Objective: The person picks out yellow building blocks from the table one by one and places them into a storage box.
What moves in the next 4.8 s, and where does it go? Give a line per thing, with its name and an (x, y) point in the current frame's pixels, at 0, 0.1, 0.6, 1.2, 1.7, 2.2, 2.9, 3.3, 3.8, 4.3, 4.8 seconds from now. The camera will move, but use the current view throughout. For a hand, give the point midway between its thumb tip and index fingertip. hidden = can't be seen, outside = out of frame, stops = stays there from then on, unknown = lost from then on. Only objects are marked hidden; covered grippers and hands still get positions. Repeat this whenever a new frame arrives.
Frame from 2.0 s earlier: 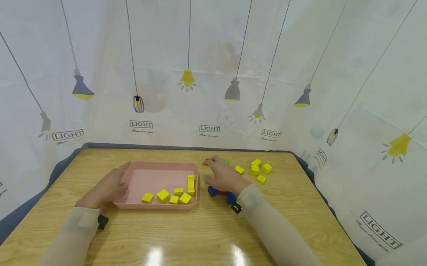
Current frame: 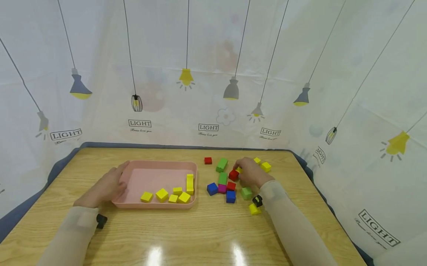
small flat yellow block: (238, 170) (238, 170) (234, 165) (204, 167) (183, 175) (178, 179) (179, 184) stops
long yellow block: (258, 160) (258, 160) (258, 160) (258, 160) (258, 160) (258, 160) (258, 160) (258, 160) (258, 160) (253, 162) (249, 163)
right hand: (236, 171) (237, 170) (231, 165) (204, 168) (182, 176) (177, 180) (185, 175) (203, 165) (229, 157) (244, 156) (247, 160)

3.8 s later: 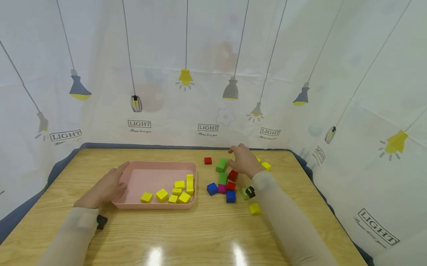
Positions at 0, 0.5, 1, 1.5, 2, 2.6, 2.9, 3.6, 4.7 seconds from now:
long yellow block: (258, 160) (253, 161) (249, 163) (246, 164) (244, 161) (237, 158) (229, 155) (190, 163) (166, 184)
right hand: (228, 157) (244, 156) (247, 160) (245, 164) (243, 161) (236, 157) (228, 156) (192, 163) (176, 174)

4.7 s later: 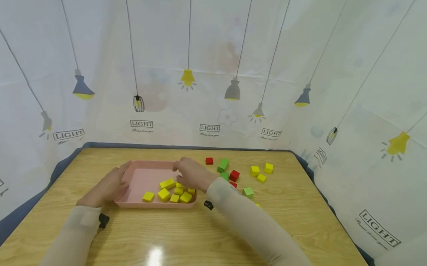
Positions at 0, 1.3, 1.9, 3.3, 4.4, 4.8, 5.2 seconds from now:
yellow cube: (255, 171) (255, 171) (255, 171) (251, 168) (226, 160) (211, 161) (195, 164)
right hand: (177, 174) (239, 160) (248, 165) (246, 167) (224, 161) (209, 163) (194, 165)

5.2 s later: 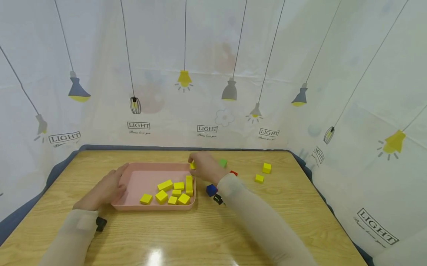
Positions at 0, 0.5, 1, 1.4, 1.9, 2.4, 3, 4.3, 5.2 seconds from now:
yellow cube: (192, 166) (181, 170) (178, 174) stops
yellow cube: (267, 168) (267, 168) (267, 168) (267, 168) (267, 168) (267, 168) hidden (258, 168) (222, 159)
right hand: (191, 166) (180, 170) (181, 170) (189, 167) (209, 162) (234, 160) (257, 164) (255, 166) (220, 159)

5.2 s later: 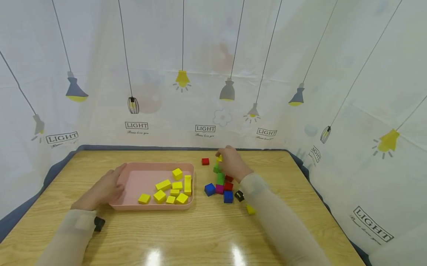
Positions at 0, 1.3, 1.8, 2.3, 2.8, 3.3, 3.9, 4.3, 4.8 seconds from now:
yellow cube: (220, 158) (168, 173) stops
right hand: (218, 159) (170, 172) (167, 174) (171, 173) (184, 171) (206, 169) (239, 170) (251, 171) (254, 175)

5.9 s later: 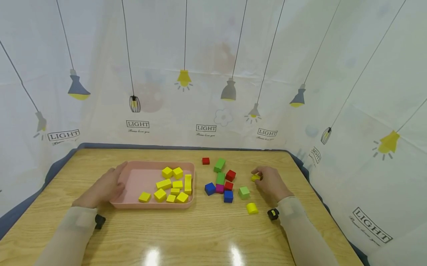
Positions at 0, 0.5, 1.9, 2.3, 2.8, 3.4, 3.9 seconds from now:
small flat yellow block: (256, 177) (254, 175) (209, 172) (198, 173) (181, 175) (160, 180) (143, 184)
right hand: (252, 175) (250, 172) (207, 171) (196, 172) (181, 176) (161, 180) (145, 184)

